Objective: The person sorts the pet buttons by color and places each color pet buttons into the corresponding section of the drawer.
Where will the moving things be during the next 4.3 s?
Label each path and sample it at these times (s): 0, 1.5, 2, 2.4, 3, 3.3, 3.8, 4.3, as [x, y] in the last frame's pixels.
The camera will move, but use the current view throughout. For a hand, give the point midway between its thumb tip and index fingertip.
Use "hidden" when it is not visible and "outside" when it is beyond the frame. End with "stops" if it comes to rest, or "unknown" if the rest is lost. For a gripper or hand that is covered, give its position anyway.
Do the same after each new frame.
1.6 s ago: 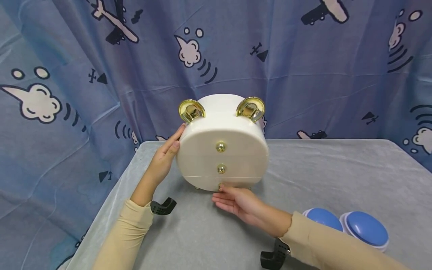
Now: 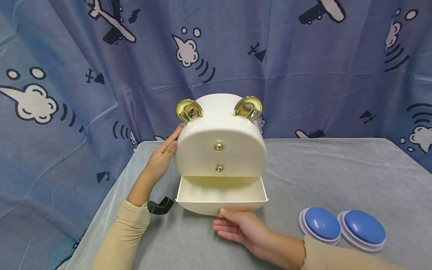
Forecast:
white drawer with gold knob: [221, 198] [221, 213] stops
blue pet button: [321, 225] [321, 225] [321, 225] [321, 225] [321, 225] [321, 225] [321, 225] [331, 228]
right hand: [225, 212] [224, 240] [233, 261] [283, 225] [324, 199] [331, 197] [326, 206] [322, 215]

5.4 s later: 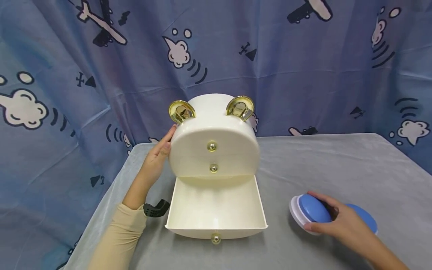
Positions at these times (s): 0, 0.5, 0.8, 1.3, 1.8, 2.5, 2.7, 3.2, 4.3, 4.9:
blue pet button: [310, 213] [281, 192] [243, 187] [212, 195] [201, 198] [203, 193] [204, 195] [208, 197] stops
blue pet button: [362, 218] [362, 218] [362, 218] [362, 218] [362, 218] [362, 218] [362, 218] [362, 218] [362, 218] [353, 223]
right hand: [313, 204] [280, 187] [247, 187] [218, 192] [207, 197] [209, 190] [212, 190] [243, 187] [354, 195] [366, 211]

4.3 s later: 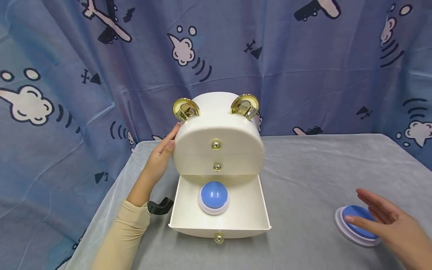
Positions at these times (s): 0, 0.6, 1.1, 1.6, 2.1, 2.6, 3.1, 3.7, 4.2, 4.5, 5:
blue pet button: [358, 225] [359, 225] [360, 225] [348, 220] [289, 196] [246, 194] [240, 201] [237, 201] [232, 214] stops
right hand: [359, 196] [371, 213] [365, 214] [355, 212] [298, 189] [254, 191] [244, 201] [243, 201] [241, 198] [237, 226] [225, 262]

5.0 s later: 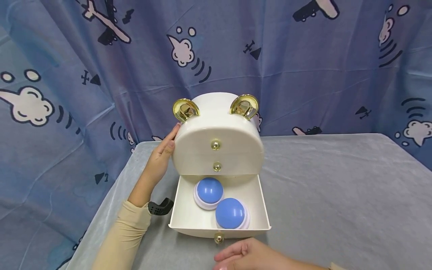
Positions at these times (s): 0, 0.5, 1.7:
white drawer with gold knob: [217, 211] [217, 212] [219, 194]
right hand: [225, 262] [222, 245] [223, 206]

